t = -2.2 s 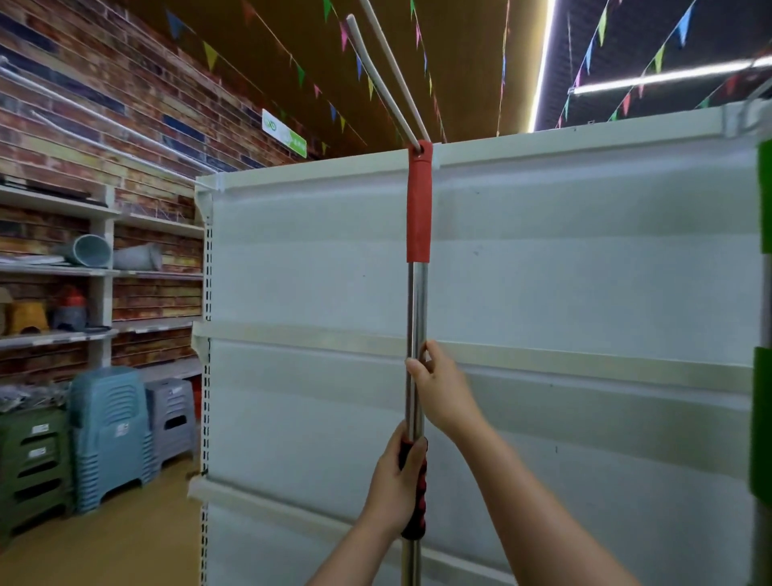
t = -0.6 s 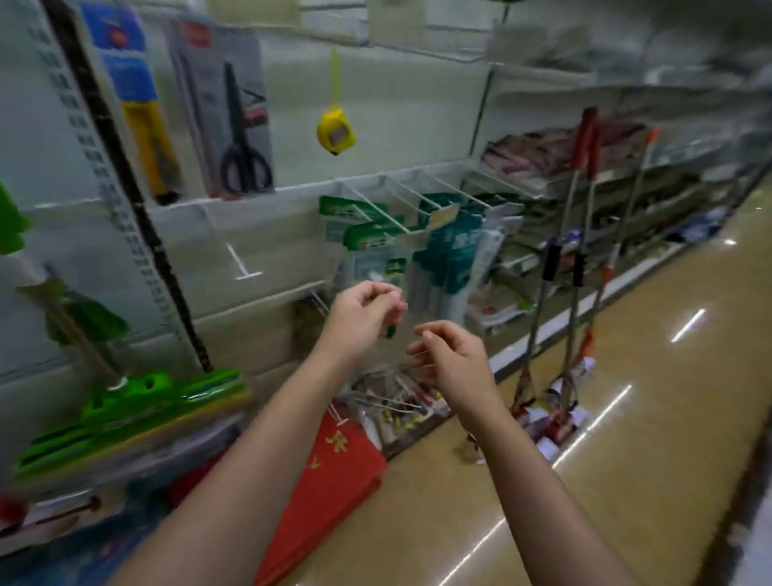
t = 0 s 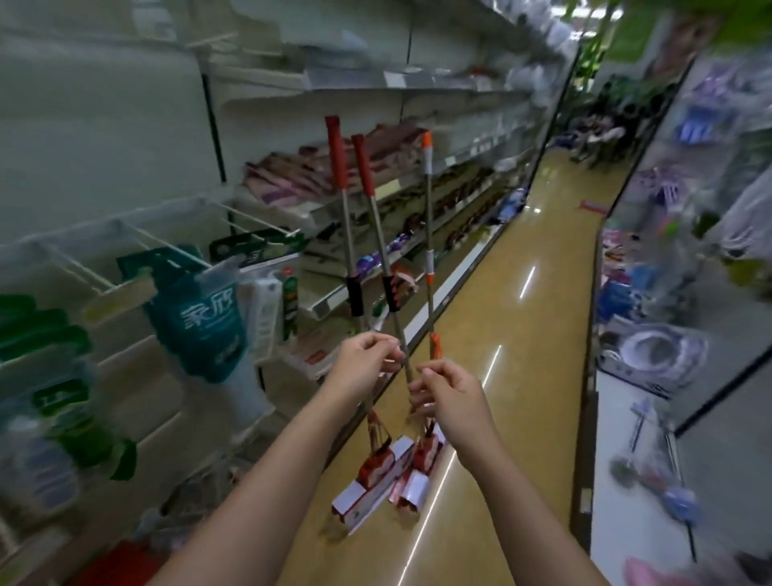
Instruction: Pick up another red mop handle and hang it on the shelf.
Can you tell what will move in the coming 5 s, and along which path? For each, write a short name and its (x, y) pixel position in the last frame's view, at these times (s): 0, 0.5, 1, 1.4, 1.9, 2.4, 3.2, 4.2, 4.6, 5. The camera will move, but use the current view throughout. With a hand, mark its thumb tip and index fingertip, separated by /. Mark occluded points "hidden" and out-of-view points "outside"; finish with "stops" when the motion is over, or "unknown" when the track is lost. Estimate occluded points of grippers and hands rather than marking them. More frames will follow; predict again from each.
red mop with red-and-black striped grip: (391, 294) (391, 294) (391, 294) (389, 301) (418, 309) (449, 306) (439, 502) hidden hidden hidden
left hand: (394, 338)/(402, 345) (444, 274)/(450, 274) (413, 257)/(408, 262) (396, 232)/(377, 237) (419, 246)/(412, 248) (472, 215)/(458, 241) (466, 308)/(448, 385) unknown
right hand: (423, 369)/(410, 370) (474, 275)/(469, 277) (433, 240)/(430, 241) (385, 208)/(383, 205) (414, 198)/(417, 207) (474, 176)/(464, 188) (553, 117)/(558, 181) unknown

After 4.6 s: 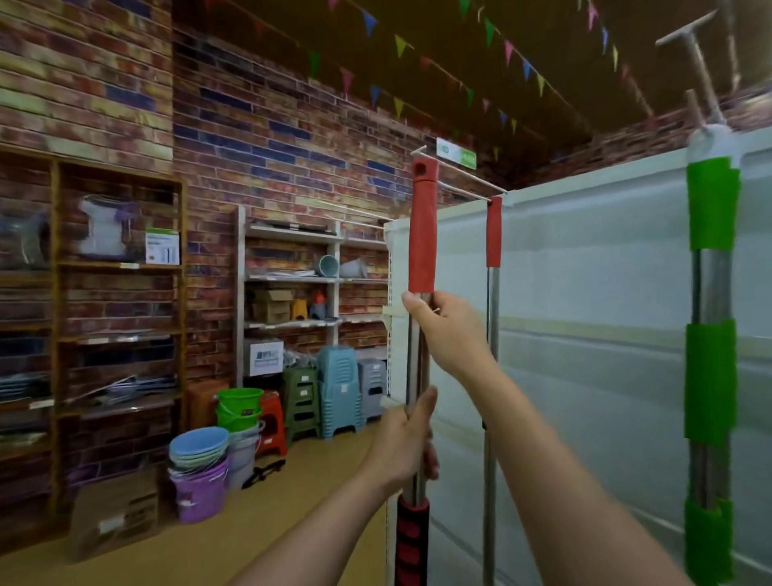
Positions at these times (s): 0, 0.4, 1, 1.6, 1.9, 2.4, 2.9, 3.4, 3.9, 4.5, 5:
red mop with red-and-black striped grip: (411, 544) (404, 424) (400, 391) (401, 391) (403, 393) (404, 390) (416, 395) (442, 392) (453, 389) (460, 395) (443, 410)
left hand: (441, 388)/(433, 437) (429, 331)/(426, 368) (430, 311)/(428, 345) (438, 309)/(436, 344) (438, 309)/(437, 343) (437, 308)/(436, 341) (452, 316)/(449, 348) (477, 316)/(473, 349) (483, 314)/(485, 351) (482, 400)/(464, 412) (606, 541)/(601, 551)
right hand: (404, 289)/(414, 320) (407, 265)/(414, 289) (407, 250)/(413, 271) (414, 246)/(420, 267) (414, 246)/(422, 267) (413, 246)/(419, 266) (434, 259)/(443, 278) (455, 264)/(462, 280) (464, 269)/(474, 288) (505, 374)/(504, 384) (637, 566)/(618, 577)

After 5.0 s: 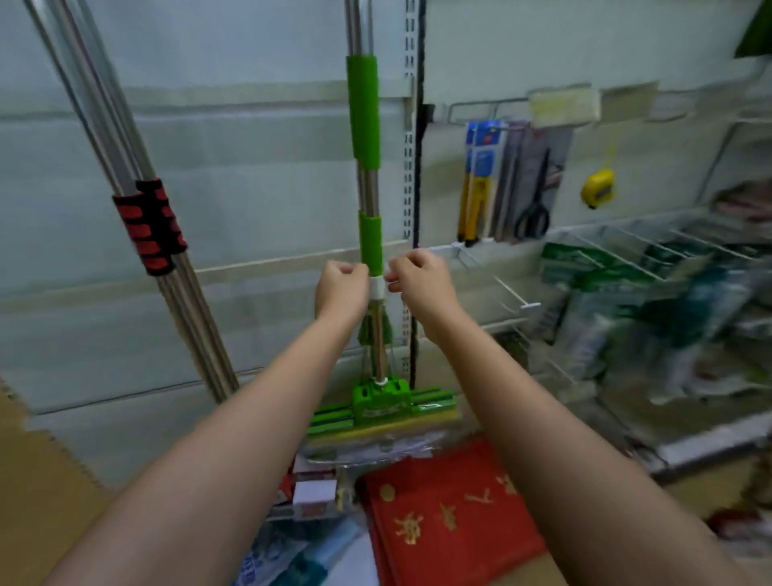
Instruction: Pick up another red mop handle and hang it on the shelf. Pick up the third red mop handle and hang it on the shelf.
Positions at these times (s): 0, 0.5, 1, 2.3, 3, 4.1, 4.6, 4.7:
left hand: (362, 262)/(361, 271) outside outside outside outside outside outside outside
right hand: (392, 260)/(387, 273) outside outside outside outside outside outside outside

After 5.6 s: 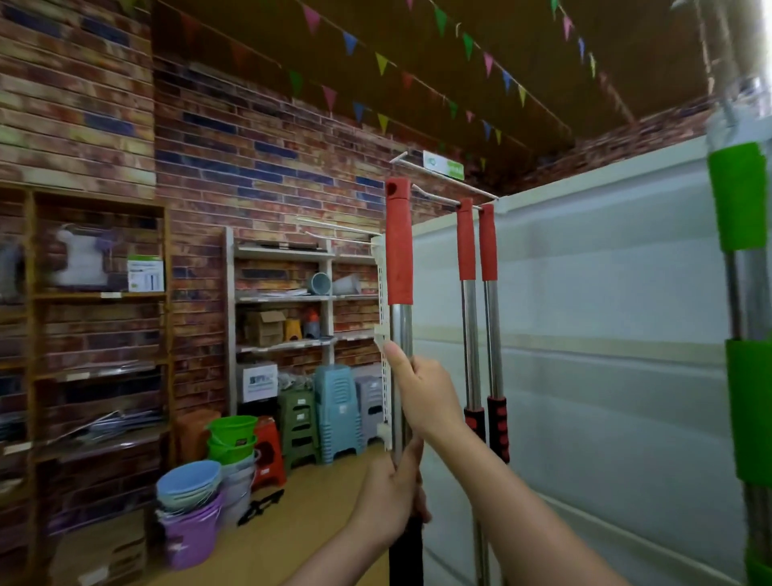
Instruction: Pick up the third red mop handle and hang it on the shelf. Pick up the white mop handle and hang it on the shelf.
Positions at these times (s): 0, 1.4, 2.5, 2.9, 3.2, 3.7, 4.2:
red mop with black grip: (407, 550) (453, 453) (450, 443) stops
left hand: (420, 426)/(426, 488) (464, 360)/(461, 405) (666, 477)/(657, 471) unknown
right hand: (385, 340)/(404, 386) (436, 303)/(455, 333) (676, 474)/(658, 506) unknown

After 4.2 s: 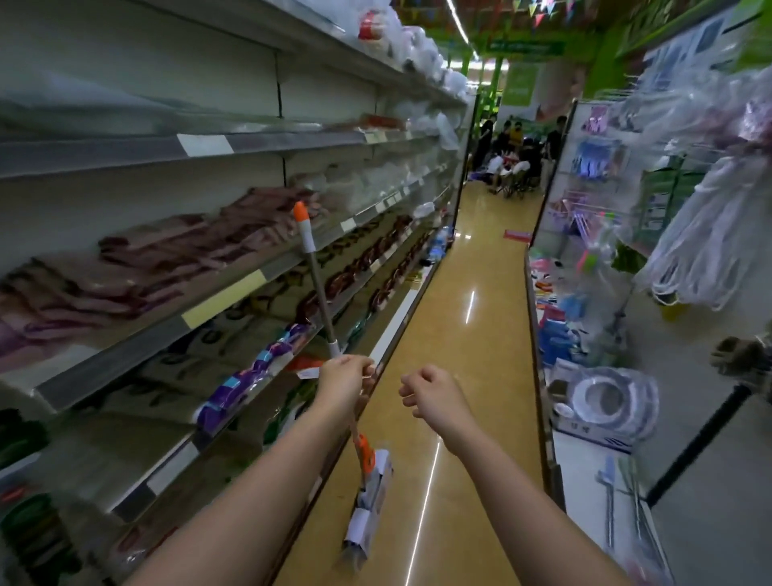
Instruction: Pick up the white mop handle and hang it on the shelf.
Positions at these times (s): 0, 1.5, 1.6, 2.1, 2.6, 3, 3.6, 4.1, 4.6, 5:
white mop with orange tip: (335, 353) (342, 366) (344, 371) (334, 410) outside hidden hidden hidden hidden hidden
left hand: (366, 359)/(375, 362) (330, 290)/(320, 286) (331, 296)/(319, 293) (309, 301)/(302, 304) outside/(226, 520) unknown
right hand: (403, 372)/(400, 383) (315, 267)/(316, 269) (316, 269)/(317, 270) (293, 258)/(305, 260) (216, 517)/(206, 539) unknown

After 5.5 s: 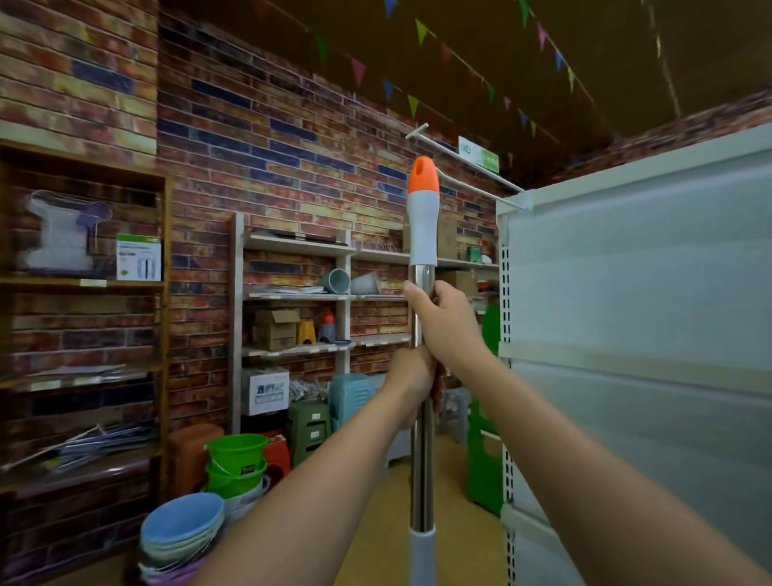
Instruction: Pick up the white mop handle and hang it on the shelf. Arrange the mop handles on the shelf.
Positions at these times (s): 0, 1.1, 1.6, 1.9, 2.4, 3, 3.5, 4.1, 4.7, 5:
white mop with orange tip: (422, 556) (441, 495) (474, 485) (499, 485) (515, 476) stops
left hand: (434, 346)/(445, 367) (453, 324)/(462, 345) (485, 325)/(495, 343) (503, 330)/(513, 342) (518, 328)/(527, 339) (513, 330)/(517, 329) (499, 450)/(497, 437) outside outside outside
right hand: (404, 278)/(409, 306) (423, 268)/(438, 290) (460, 275)/(472, 294) (477, 278)/(491, 298) (494, 282)/(509, 301) (499, 295)/(508, 312) (532, 492)/(528, 490) outside outside outside

